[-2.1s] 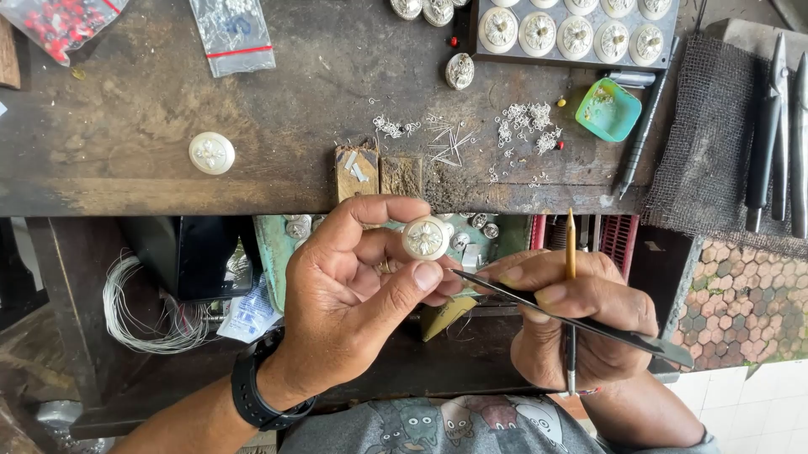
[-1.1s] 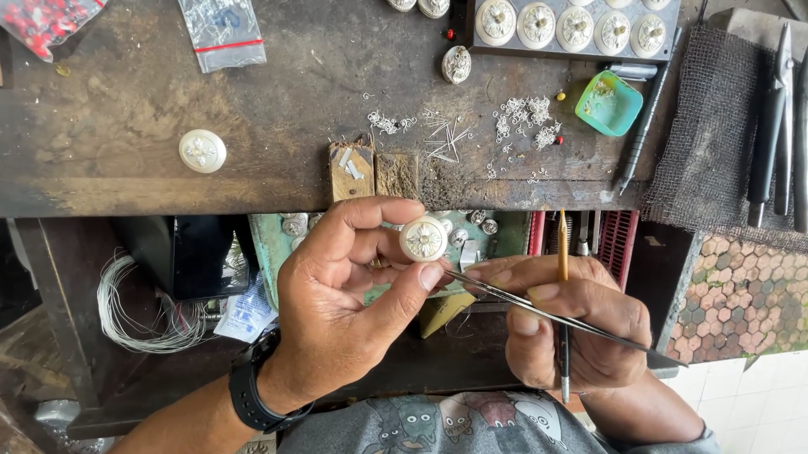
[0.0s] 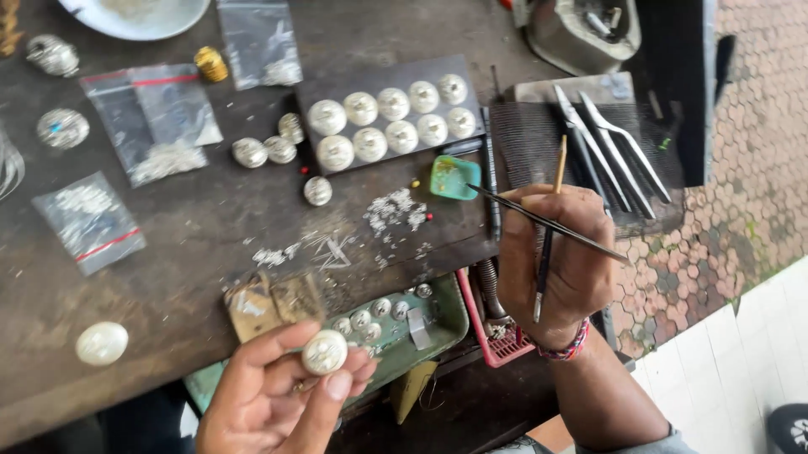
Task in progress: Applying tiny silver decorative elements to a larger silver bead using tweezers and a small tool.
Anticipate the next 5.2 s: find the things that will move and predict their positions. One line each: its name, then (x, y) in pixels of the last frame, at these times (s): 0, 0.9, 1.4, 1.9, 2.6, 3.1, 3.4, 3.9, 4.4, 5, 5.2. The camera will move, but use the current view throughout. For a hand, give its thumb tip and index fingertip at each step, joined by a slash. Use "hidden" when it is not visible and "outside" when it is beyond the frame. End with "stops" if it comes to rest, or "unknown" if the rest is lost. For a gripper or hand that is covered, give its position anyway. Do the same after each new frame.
ornate round silver bead: (324, 352) (322, 358) (331, 355) (325, 369) (326, 369) (332, 369) stops
long metal tweezers: (549, 223) (526, 180) (546, 197) (475, 337) (467, 343) (463, 384) (460, 390) (463, 388) (458, 399) stops
thin brush with black and gold handle: (550, 227) (530, 193) (555, 209) (473, 340) (464, 349) (455, 371) stops
left hand: (342, 369)/(318, 330) (336, 379)/(310, 339) (349, 370)/(321, 334) (344, 397)/(322, 350) (340, 398)/(318, 349) (349, 393)/(325, 354) (353, 394)/(325, 355) stops
right hand: (521, 210)/(537, 212) (505, 175)/(508, 171) (525, 187)/(531, 186) (450, 345)/(470, 329) (444, 350)/(455, 333) (421, 387)/(436, 385) (415, 392)/(424, 389) (417, 391)/(425, 389) (415, 398)/(419, 400) (419, 393)/(427, 391) (420, 391)/(426, 387)

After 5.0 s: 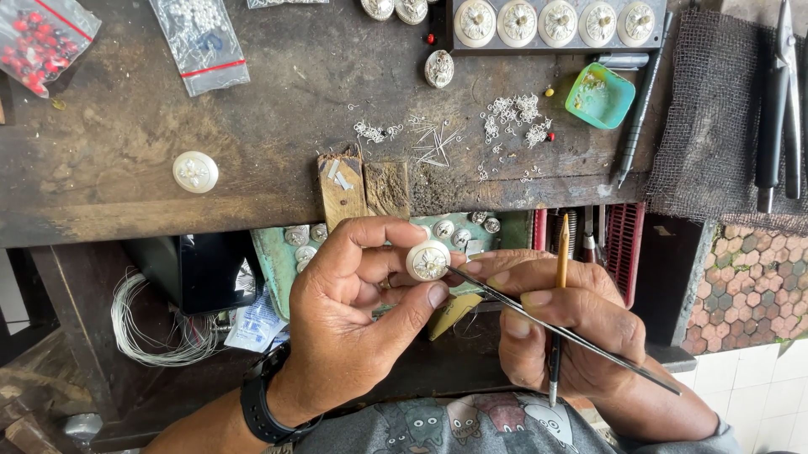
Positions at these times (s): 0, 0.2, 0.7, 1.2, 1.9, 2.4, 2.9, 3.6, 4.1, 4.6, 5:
ornate round silver bead: (428, 261) (429, 260) (428, 258) (432, 255) (433, 253) (435, 253) (434, 252) (425, 251) (430, 274) (432, 292) (440, 307)
long metal tweezers: (564, 330) (563, 329) (561, 326) (578, 286) (570, 293) (571, 293) (568, 292) (619, 293) (645, 265) (645, 253) (747, 261)
thin brush with black and gold handle: (559, 306) (560, 306) (557, 304) (569, 283) (558, 286) (561, 286) (559, 285) (609, 290) (670, 313) (692, 335) (784, 368)
left hand: (442, 291)/(421, 243) (442, 289)/(421, 244) (444, 289)/(420, 242) (436, 286)/(437, 225) (434, 283)/(438, 222) (435, 282)/(436, 222) (436, 281)/(437, 221) (424, 280)/(433, 218) (444, 307)/(440, 247) (442, 317)/(433, 278) (443, 332)/(448, 284)
right hand: (518, 313)/(523, 315) (518, 311)/(521, 311) (515, 309)/(523, 310) (537, 284)/(555, 277) (517, 286)/(522, 297) (517, 286)/(522, 297) (517, 284)/(520, 294) (574, 298)/(592, 288) (629, 291)/(669, 292) (644, 316)/(653, 300) (767, 350)/(775, 328)

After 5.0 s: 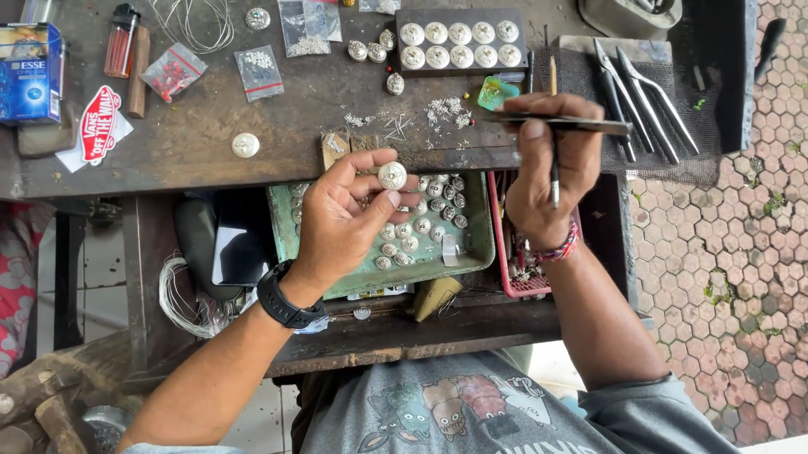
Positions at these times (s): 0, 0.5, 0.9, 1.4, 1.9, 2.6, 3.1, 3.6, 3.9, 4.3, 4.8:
ornate round silver bead: (393, 175) (402, 167) (402, 168) (402, 171) (400, 179) (397, 186) (396, 185) (401, 158) (388, 156) stops
long metal tweezers: (562, 122) (636, 40) (596, 70) (593, 89) stops
thin brush with black and gold handle: (554, 132) (646, 78) (616, 95) (599, 83) (551, 83) (538, 89) (541, 84) (532, 108) (475, 166) (457, 174) (449, 176)
left hand: (397, 194)/(396, 160) (406, 186)/(405, 153) (408, 185)/(406, 156) (407, 184)/(402, 159) (407, 188)/(400, 168) (404, 197)/(399, 174) (404, 196)/(399, 173) (406, 172)/(403, 147) (393, 170)/(393, 140) stops
right hand: (540, 121)/(540, 109) (635, 61)/(645, 28) (605, 83)/(616, 82) (581, 61)/(581, 32) (536, 68)/(533, 66) (522, 70)/(523, 71) (528, 66)/(526, 69) (512, 93)/(512, 88) (456, 168)/(456, 159) (434, 176)/(439, 171) (430, 182)/(432, 170)

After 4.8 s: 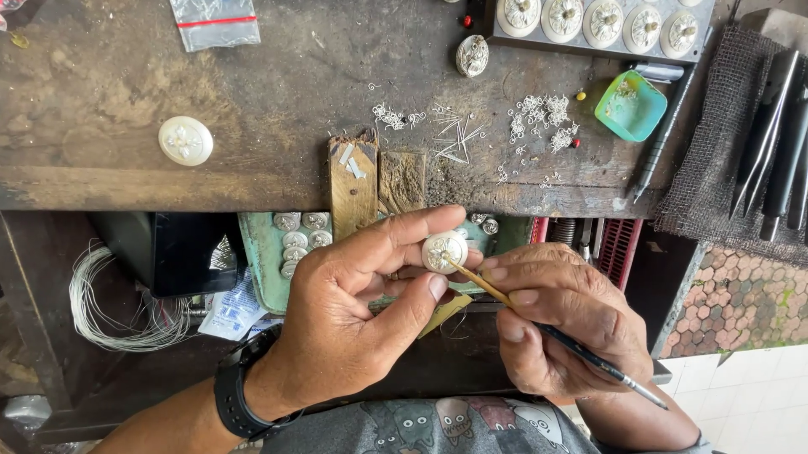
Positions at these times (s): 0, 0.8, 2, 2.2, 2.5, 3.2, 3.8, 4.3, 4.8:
ornate round silver bead: (444, 251) (443, 252) (440, 257) (441, 257) (442, 256) (440, 255) (441, 254) (454, 254) (469, 252)
long metal tweezers: (766, 136) (766, 136) (766, 136) (766, 136) (766, 136) (766, 136) (766, 136) (766, 136) (796, 110)
thin brush with black and gold handle: (555, 333) (553, 340) (542, 342) (541, 344) (537, 343) (537, 349) (535, 355) outside outside
left hand: (443, 281)/(458, 214) (440, 281)/(453, 213) (440, 289)/(452, 222) (442, 288)/(453, 219) (442, 286)/(453, 219) (442, 287)/(454, 215) (445, 287)/(456, 216) (460, 282)/(454, 212) (472, 284)/(467, 220)
right hand: (514, 321)/(524, 305) (512, 324)/(520, 311) (511, 330)/(508, 316) (513, 333)/(507, 323) (505, 321)/(497, 329) (497, 332)/(497, 332) (483, 328)/(489, 346) outside outside

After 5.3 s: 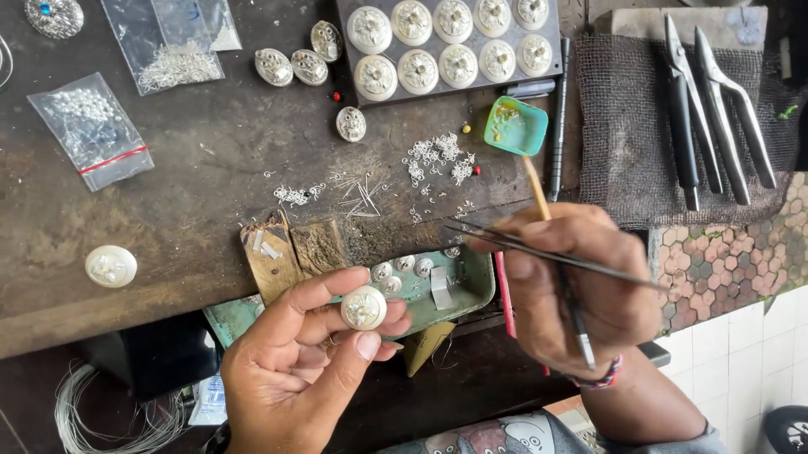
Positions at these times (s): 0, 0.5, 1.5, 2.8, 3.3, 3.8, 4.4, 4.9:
ornate round silver bead: (364, 308) (361, 306) (336, 312) (348, 312) (357, 312) stops
long metal tweezers: (553, 256) (511, 251) (496, 284) (498, 302) (482, 285) (480, 288) (483, 306) (483, 306)
thin brush with black and gold handle: (559, 262) (510, 251) (487, 302) (490, 329) (480, 317) (476, 318) (469, 332) (468, 331)
left hand: (371, 334)/(362, 277) (371, 329)/(362, 273) (345, 347)/(338, 283) (363, 343)/(344, 284) (369, 341)/(356, 282) stops
right hand: (521, 254)/(550, 237) (474, 243)/(492, 232) (461, 315)/(473, 286) (462, 323)/(479, 303) (450, 309)/(463, 287) (447, 312)/(459, 292) (442, 331)/(459, 308) (443, 331)/(458, 310)

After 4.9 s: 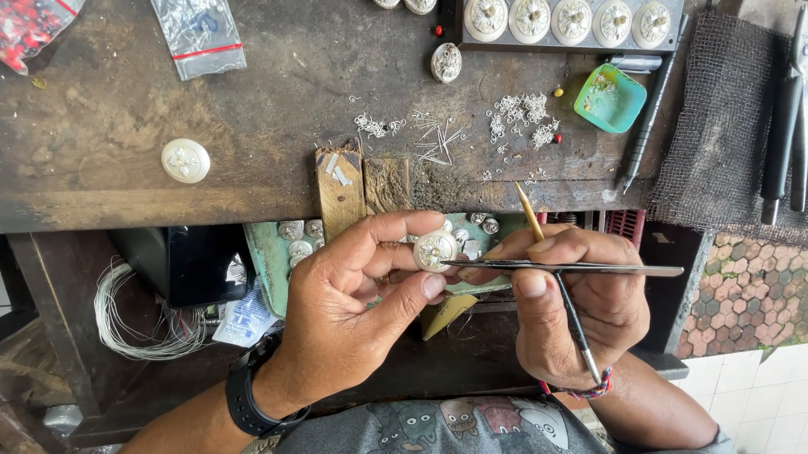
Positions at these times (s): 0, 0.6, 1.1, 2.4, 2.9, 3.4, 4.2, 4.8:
long metal tweezers: (563, 266) (563, 269) (565, 272) (557, 270) (555, 271) (607, 264) (652, 256) (662, 202)
thin brush with black and gold handle: (558, 281) (558, 283) (562, 285) (551, 284) (550, 284) (597, 275) (646, 269) (675, 214)
left hand: (438, 279)/(438, 221) (438, 279)/(438, 221) (436, 279)/(436, 221) (434, 275)/(432, 220) (432, 275)/(430, 220) (436, 277)/(428, 224) (442, 281)/(439, 225) (452, 271)/(447, 218)
right hand: (533, 276)/(548, 260) (532, 275)/(549, 260) (536, 278)/(556, 261) (523, 276)/(541, 257) (520, 277)/(540, 260) (571, 268)/(602, 248) (621, 255)/(649, 239) (621, 185)/(649, 184)

